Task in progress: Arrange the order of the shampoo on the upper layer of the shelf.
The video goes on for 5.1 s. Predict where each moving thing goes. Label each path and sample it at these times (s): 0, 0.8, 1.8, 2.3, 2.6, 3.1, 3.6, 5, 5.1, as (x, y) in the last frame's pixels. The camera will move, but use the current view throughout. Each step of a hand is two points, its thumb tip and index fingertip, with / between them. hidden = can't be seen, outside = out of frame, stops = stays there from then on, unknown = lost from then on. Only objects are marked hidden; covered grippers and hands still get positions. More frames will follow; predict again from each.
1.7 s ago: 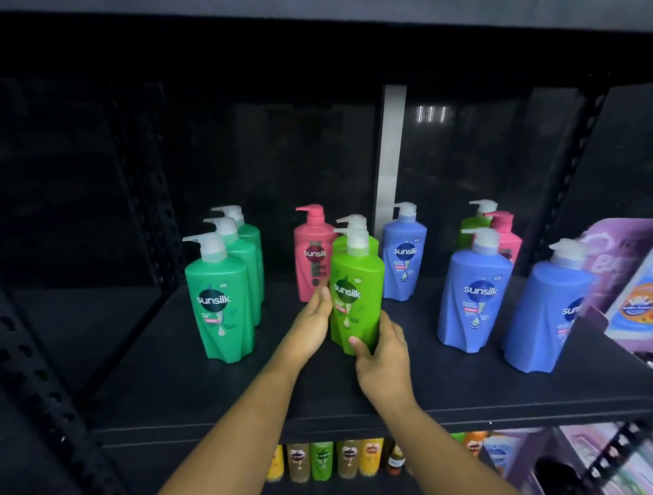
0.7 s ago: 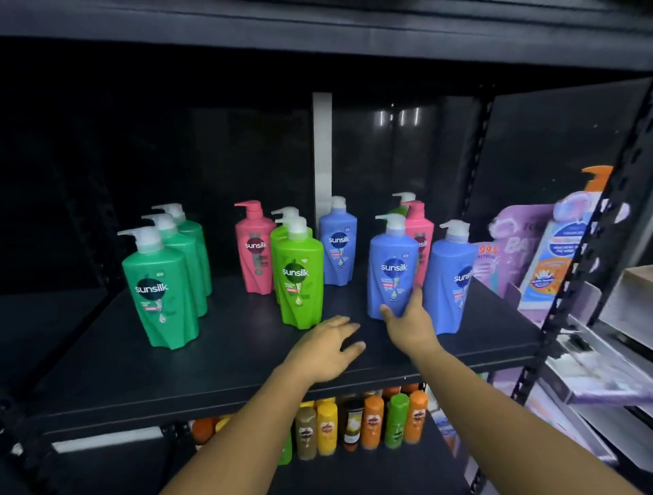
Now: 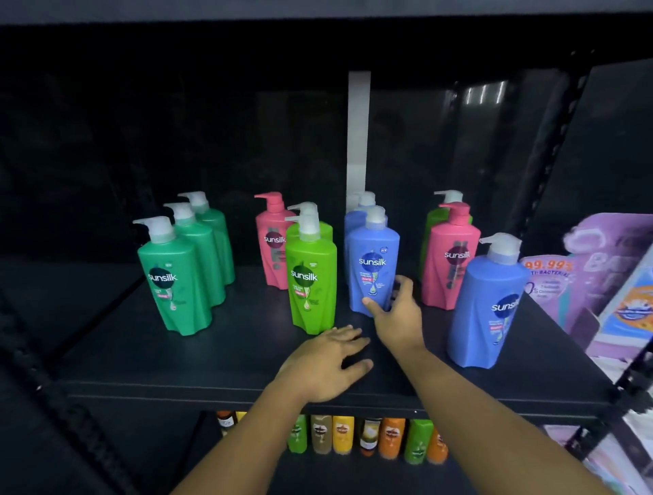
lime green Sunsilk pump bottle: (311, 281) (311, 281) (311, 281) (311, 281) (311, 281) (312, 282) (318, 292) (445, 299) (446, 298)
blue Sunsilk pump bottle: (372, 266) (363, 240) stops
blue Sunsilk pump bottle: (487, 308) (487, 308) (395, 295) (376, 289) (370, 286) (370, 286) (368, 286) (379, 287) (379, 287)
left hand: (369, 361)/(368, 333) (362, 355)/(357, 328) (359, 352)/(357, 331) (354, 348)/(355, 332) (352, 346)/(350, 335) (317, 319)/(284, 291) (329, 331)/(304, 295) (443, 339)/(421, 295) (443, 337)/(420, 294)
right hand: (365, 304)/(390, 283) (396, 339)/(406, 314) (371, 330)/(403, 305) (373, 334)/(387, 297) (367, 329)/(385, 296) (361, 330)/(381, 298) (360, 330)/(389, 313) (472, 354)/(474, 330) (476, 338)/(480, 314)

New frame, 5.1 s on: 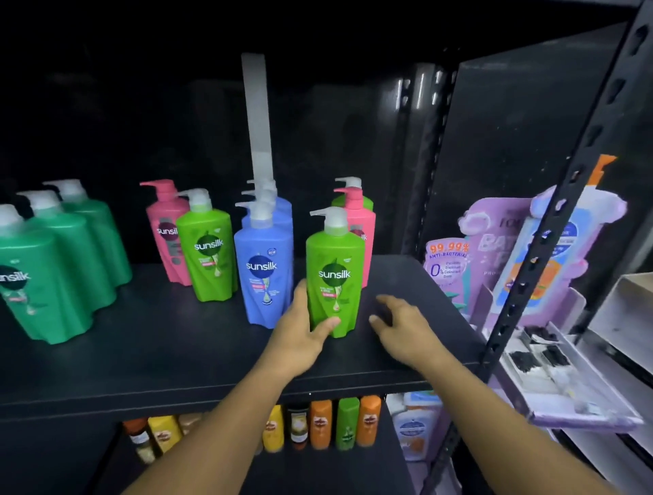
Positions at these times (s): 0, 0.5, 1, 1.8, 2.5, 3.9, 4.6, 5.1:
lime green Sunsilk pump bottle: (335, 279) (332, 278) (329, 277) (352, 250) stops
pink Sunsilk pump bottle: (362, 233) (361, 232) (396, 279) (392, 278) (384, 277) (209, 311) (182, 300) (182, 296)
left hand: (338, 318)/(317, 278) (330, 313)/(305, 267) (331, 318)/(313, 277) (353, 285)/(337, 264) (346, 283)/(334, 257) (178, 362)/(188, 338) (186, 291)/(182, 271) (209, 283)/(197, 261)
right hand: (371, 317)/(378, 294) (335, 279)/(357, 251) (379, 318)/(401, 295) (377, 321)/(397, 292) (371, 319)/(388, 289) (211, 358)/(230, 320) (195, 347)/(214, 311) (197, 343)/(217, 304)

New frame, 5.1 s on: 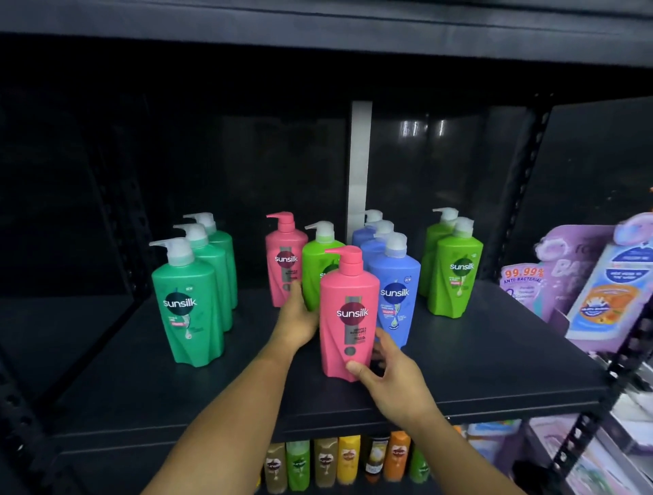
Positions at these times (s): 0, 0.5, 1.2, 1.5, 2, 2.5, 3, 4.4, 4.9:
lime green Sunsilk pump bottle: (317, 270) (297, 312) (273, 327) (266, 320) (264, 318) (271, 316) (336, 328) (476, 292) (471, 293)
pink Sunsilk pump bottle: (349, 319) (351, 320) (318, 299) (303, 280) (297, 274) (291, 279) stops
left hand: (332, 306)/(317, 286) (309, 342)/(293, 316) (266, 365)/(260, 331) (263, 354)/(251, 325) (260, 350)/(250, 319) (257, 348)/(256, 317) (310, 379)/(314, 358) (449, 380)/(437, 353) (468, 320)/(453, 298)
right hand: (348, 365)/(361, 327) (352, 367)/(365, 331) (312, 353)/(325, 316) (295, 335)/(302, 306) (291, 325)/(294, 300) (278, 325)/(276, 316) (325, 370)/(349, 325) (473, 327)/(493, 301) (478, 337)/(493, 298)

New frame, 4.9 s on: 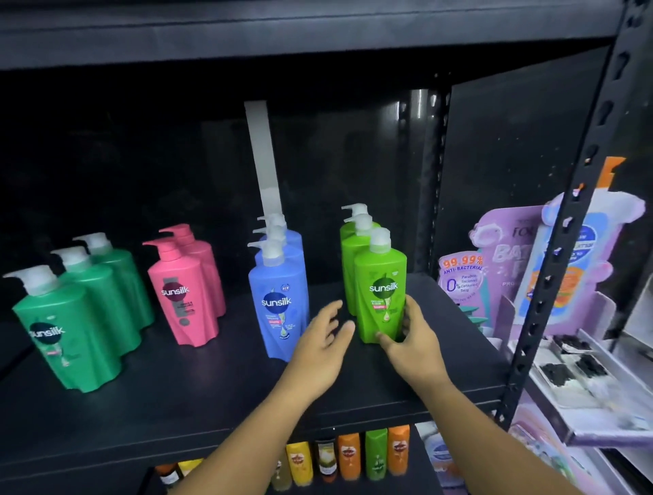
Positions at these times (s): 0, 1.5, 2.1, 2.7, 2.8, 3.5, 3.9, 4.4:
left hand: (350, 325)/(344, 301) (358, 295)/(356, 277) (351, 297)/(351, 279) (353, 306)/(343, 290) (353, 332)/(343, 308) (297, 346)/(266, 309) (296, 343)/(265, 312) (199, 403)/(190, 370)
right hand: (377, 340)/(392, 297) (378, 333)/(394, 295) (378, 333)/(392, 294) (377, 330)/(393, 294) (378, 331)/(395, 296) (375, 332)/(391, 299) (374, 333)/(404, 297) (316, 380)/(318, 353)

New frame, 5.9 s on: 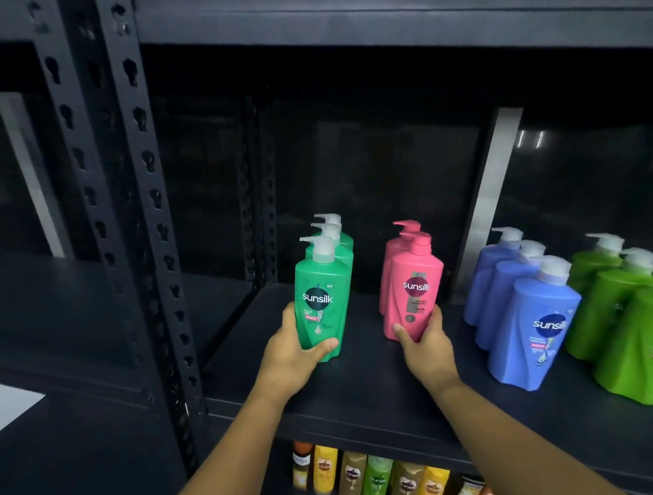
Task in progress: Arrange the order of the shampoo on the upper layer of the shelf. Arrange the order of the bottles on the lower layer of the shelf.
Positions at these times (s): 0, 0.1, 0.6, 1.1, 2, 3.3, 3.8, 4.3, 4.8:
left hand: (333, 344)/(306, 305) (335, 341)/(306, 305) (340, 381)/(323, 368) outside/(428, 469) outside outside outside outside (306, 492)/(298, 466)
right hand: (397, 328)/(427, 306) (397, 334)/(432, 310) (428, 444)/(418, 395) outside outside outside outside outside outside/(329, 483)

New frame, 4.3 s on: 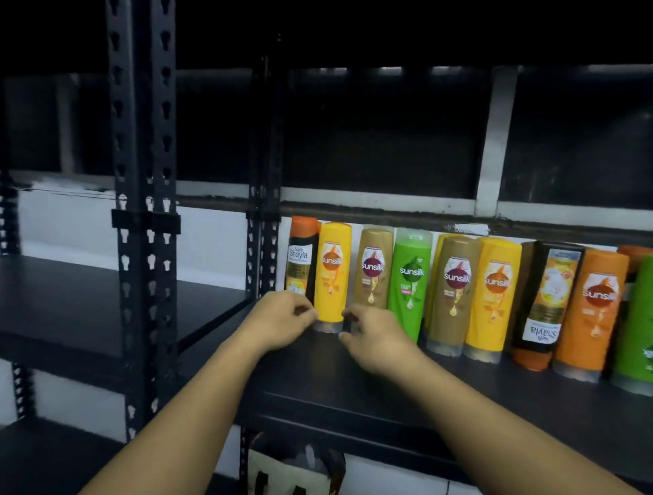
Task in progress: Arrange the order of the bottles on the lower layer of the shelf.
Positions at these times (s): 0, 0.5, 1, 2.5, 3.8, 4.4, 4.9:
black Shayla bottle with orange cap: (301, 263) (301, 270) (299, 276) (387, 286) (397, 290) stops
yellow Sunsilk conditioner bottle: (332, 277) (332, 271) (331, 277) (427, 296) (433, 298) (433, 298) hidden
orange Sunsilk conditioner bottle: (592, 314) (592, 314) (592, 314) (592, 314) (589, 310) (566, 330) (435, 314)
left hand: (316, 312)/(316, 316) (302, 302)/(293, 274) (298, 311)/(295, 285) (407, 358)/(403, 348) (566, 419)/(534, 384) (548, 373)/(528, 343) (456, 352)/(428, 315)
right hand: (340, 332)/(343, 314) (315, 316)/(336, 298) (316, 319)/(341, 305) (423, 358)/(441, 368) (567, 348)/(607, 339) (553, 391)/(583, 368) (434, 383)/(435, 345)

